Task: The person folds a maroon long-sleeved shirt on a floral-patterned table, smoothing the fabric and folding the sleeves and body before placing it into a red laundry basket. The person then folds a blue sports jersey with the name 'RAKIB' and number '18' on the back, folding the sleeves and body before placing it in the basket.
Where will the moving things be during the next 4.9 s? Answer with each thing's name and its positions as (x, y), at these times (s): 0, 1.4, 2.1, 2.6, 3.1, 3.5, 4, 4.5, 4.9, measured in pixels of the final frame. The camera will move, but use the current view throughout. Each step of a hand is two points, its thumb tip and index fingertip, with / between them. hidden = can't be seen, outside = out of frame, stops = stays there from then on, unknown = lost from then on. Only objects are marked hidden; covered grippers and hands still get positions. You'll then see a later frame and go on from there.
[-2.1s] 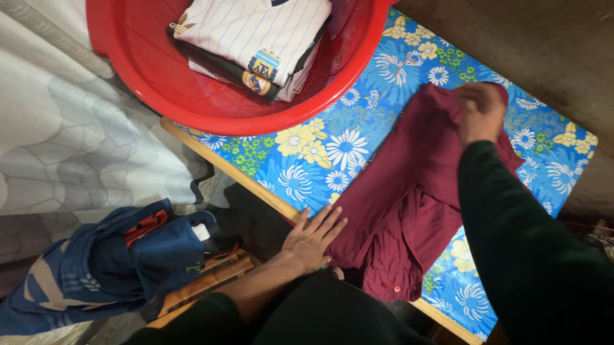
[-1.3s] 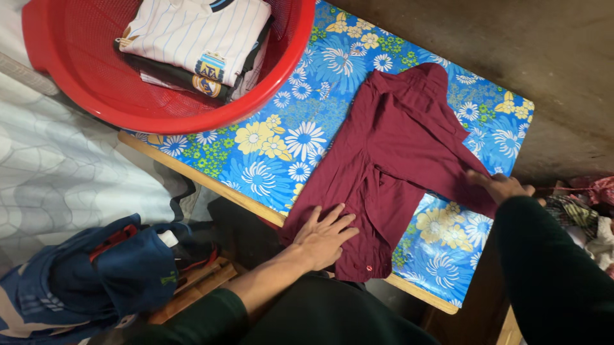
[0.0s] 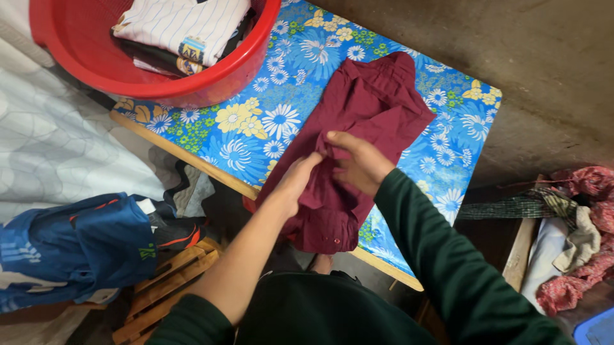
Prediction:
maroon long-sleeved shirt: (350, 144) (344, 133) (347, 128) (344, 130) (343, 136) (353, 139) (347, 145) (342, 162) (337, 159)
left hand: (319, 150)/(325, 154) (297, 171)/(294, 164) (284, 217)/(307, 191) (273, 225)/(298, 203) (270, 221)/(286, 191) (275, 192)/(256, 193) (278, 201)/(277, 203) (273, 208)/(273, 216) (268, 214)/(261, 224)
right hand: (333, 134)/(321, 136) (381, 114)/(368, 97) (336, 151)/(349, 130) (341, 138)/(350, 118) (360, 163)/(372, 142) (346, 241)/(364, 241) (343, 227)/(340, 228) (347, 239)/(339, 246) (328, 253)/(324, 256)

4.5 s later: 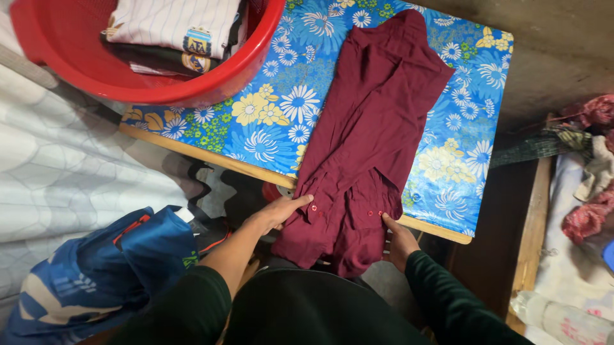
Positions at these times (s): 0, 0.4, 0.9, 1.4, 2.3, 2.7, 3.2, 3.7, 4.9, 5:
maroon long-sleeved shirt: (367, 139) (361, 137) (361, 142) (360, 147) (361, 152) (371, 154) (372, 126) (372, 113) stops
left hand: (312, 198)/(309, 205) (307, 204)/(298, 215) (290, 250)/(283, 233) (287, 259)/(284, 247) (308, 260)/(302, 234) (310, 238)/(311, 211) (316, 148)/(315, 140) (329, 144)/(322, 120) (355, 170)/(357, 135) (354, 170)/(355, 133)
right hand: (386, 214)/(376, 222) (370, 230)/(364, 234) (353, 260)/(355, 251) (353, 279)/(353, 279) (373, 260)/(378, 245) (393, 251)/(391, 245) (422, 182)/(413, 171) (405, 164)/(418, 144) (353, 180)/(362, 139) (353, 177)/(364, 137)

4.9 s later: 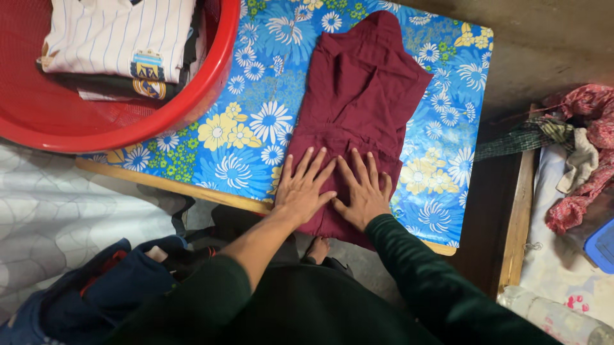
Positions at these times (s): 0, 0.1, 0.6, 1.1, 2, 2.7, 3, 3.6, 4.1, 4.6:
maroon long-sleeved shirt: (355, 129) (354, 129) (350, 142) (349, 139) (341, 137) (343, 134) (352, 124) (349, 109) (348, 110) (346, 117)
left hand: (336, 195)/(337, 158) (335, 194)/(335, 154) (326, 187)/(334, 150) (289, 208)/(268, 181) (255, 202)/(299, 190) (298, 163)/(285, 173) (314, 103)/(313, 96) (328, 87)/(305, 58) (342, 129)/(337, 95) (343, 130)/(339, 96)
right hand: (335, 204)/(342, 160) (335, 202)/(344, 158) (370, 187)/(365, 168) (369, 252)/(382, 216) (374, 248)/(357, 211) (418, 188)/(411, 196) (418, 121)/(409, 123) (383, 109)/(415, 74) (350, 133)/(360, 98) (352, 138)/(364, 105)

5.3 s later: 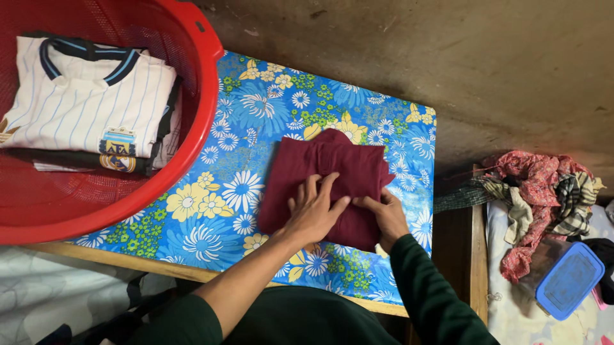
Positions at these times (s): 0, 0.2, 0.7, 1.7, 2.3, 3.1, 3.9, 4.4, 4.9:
maroon long-sleeved shirt: (324, 187) (371, 184) (333, 206) (340, 210) (343, 209) (341, 211) (347, 238) (320, 252) outside
left hand: (347, 203)/(334, 175) (370, 167)/(361, 147) (267, 197)/(269, 203) (339, 210)/(345, 191) (337, 222)/(342, 204) (312, 198)/(285, 174) (310, 219)/(303, 208) (262, 237)/(255, 203) outside
right hand: (358, 199)/(358, 189) (378, 186)/(383, 169) (336, 240)/(339, 230) (358, 200)/(357, 178) (347, 206)/(347, 187) (374, 219)/(380, 211) (388, 218)/(372, 215) (366, 209)/(347, 203) (116, 113)/(121, 101)

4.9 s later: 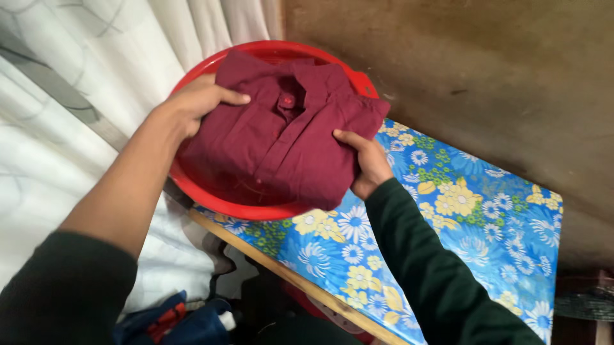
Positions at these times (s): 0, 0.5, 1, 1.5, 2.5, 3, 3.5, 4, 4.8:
maroon long-sleeved shirt: (283, 129) (240, 118) (225, 115) stops
blue sports jersey: hidden hidden hidden outside outside outside outside outside (267, 332)
left hand: (246, 99)/(251, 85) (216, 96)/(188, 69) (254, 158)/(244, 139) (276, 237)/(261, 204) outside/(84, 336) outside outside outside (255, 311)/(257, 293)
right hand: (337, 130)/(329, 125) (299, 108)/(330, 112) (300, 161)/(298, 149) (309, 227)/(296, 207) outside outside/(73, 314) outside outside (301, 195)/(277, 187)

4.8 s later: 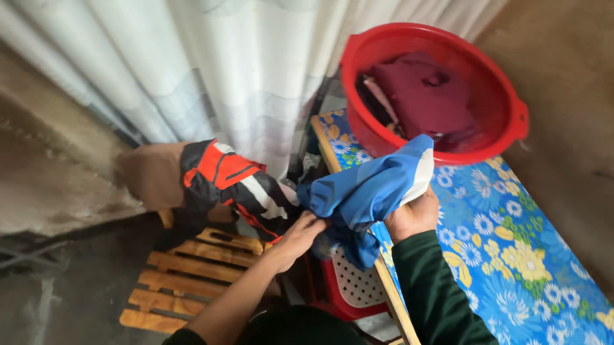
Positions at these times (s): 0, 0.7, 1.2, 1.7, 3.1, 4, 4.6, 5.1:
blue sports jersey: (369, 196) (568, 330) outside (594, 323) (552, 314) (566, 325) outside (562, 328)
left hand: (327, 220)/(330, 216) (544, 236)/(565, 257) (502, 306)/(473, 271) (541, 282)/(536, 259) (490, 287)/(496, 282) (577, 295)/(594, 278) (596, 285)/(593, 277) (520, 279)/(555, 263)
right hand: (427, 167)/(414, 149) outside/(552, 324) outside outside (499, 340)/(496, 319) outside outside outside

